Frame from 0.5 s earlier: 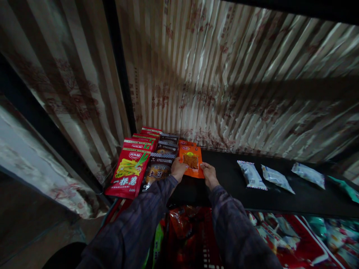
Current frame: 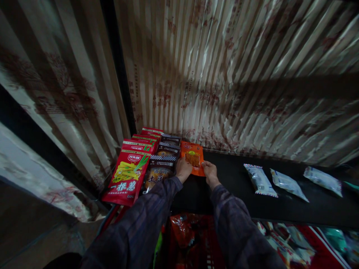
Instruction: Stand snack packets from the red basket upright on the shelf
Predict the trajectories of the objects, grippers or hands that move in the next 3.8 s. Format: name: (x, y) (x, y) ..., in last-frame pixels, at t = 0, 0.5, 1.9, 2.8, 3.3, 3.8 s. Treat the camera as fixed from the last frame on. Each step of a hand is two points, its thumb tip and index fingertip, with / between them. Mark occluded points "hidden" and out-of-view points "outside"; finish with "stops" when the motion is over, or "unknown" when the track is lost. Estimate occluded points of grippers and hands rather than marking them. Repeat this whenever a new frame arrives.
left hand: (191, 166)/(191, 161) (192, 167)/(188, 158) (193, 169)/(190, 163) (181, 256)/(187, 252) unknown

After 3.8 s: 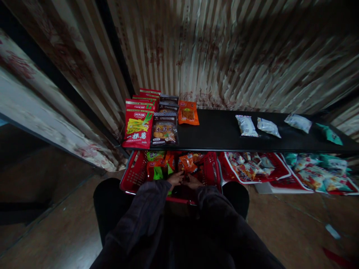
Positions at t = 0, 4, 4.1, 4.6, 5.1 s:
left hand: (185, 181)/(185, 172) (180, 172)/(179, 170) (180, 172)/(179, 170) (178, 168)/(178, 166) (178, 166)/(179, 165)
right hand: (183, 183)/(182, 176) (192, 170)/(193, 167) stops

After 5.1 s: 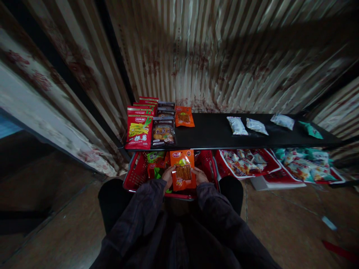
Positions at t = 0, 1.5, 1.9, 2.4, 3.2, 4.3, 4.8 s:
orange snack packet: (183, 170) (192, 155) (193, 153) (197, 151) (197, 151) (189, 148) (187, 150)
left hand: (177, 165)/(178, 165) (187, 164)/(187, 161) (189, 161)/(188, 159) (191, 160)/(186, 149) (191, 161)/(190, 151) unknown
right hand: (189, 168)/(190, 167) (199, 167)/(200, 162) (200, 165)/(201, 161) (203, 163)/(204, 159) (203, 162)/(204, 158) (189, 165)/(189, 160) (186, 168)/(184, 163)

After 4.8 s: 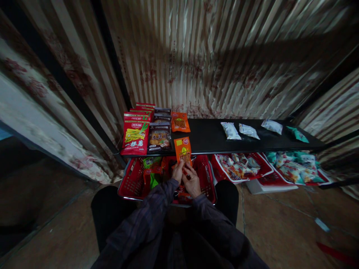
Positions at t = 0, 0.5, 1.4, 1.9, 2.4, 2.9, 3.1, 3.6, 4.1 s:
orange snack packet: (183, 155) (184, 161) (190, 164) (188, 162) (189, 160) (190, 158) (191, 158) (196, 154) hidden
right hand: (182, 174)/(181, 168) (195, 164)/(195, 161) (199, 162)/(200, 160) (197, 163)/(199, 160) (196, 168)/(197, 163) (197, 167)/(199, 160) (197, 168)/(196, 159) (193, 164)/(195, 157) unknown

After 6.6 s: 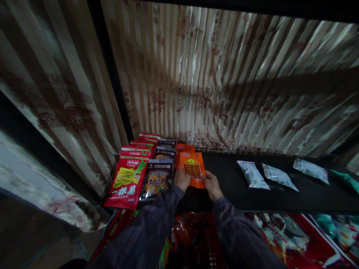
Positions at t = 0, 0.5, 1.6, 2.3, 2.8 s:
orange snack packet: (192, 169) (189, 160) stops
left hand: (189, 176)/(185, 166) (187, 168)/(186, 164) (187, 171)/(186, 165) (186, 173)/(185, 169) (189, 182)/(192, 175)
right hand: (198, 172)/(199, 172) (195, 163)/(196, 163) (193, 164)/(195, 162) (191, 168)/(187, 162) (194, 177)/(189, 172)

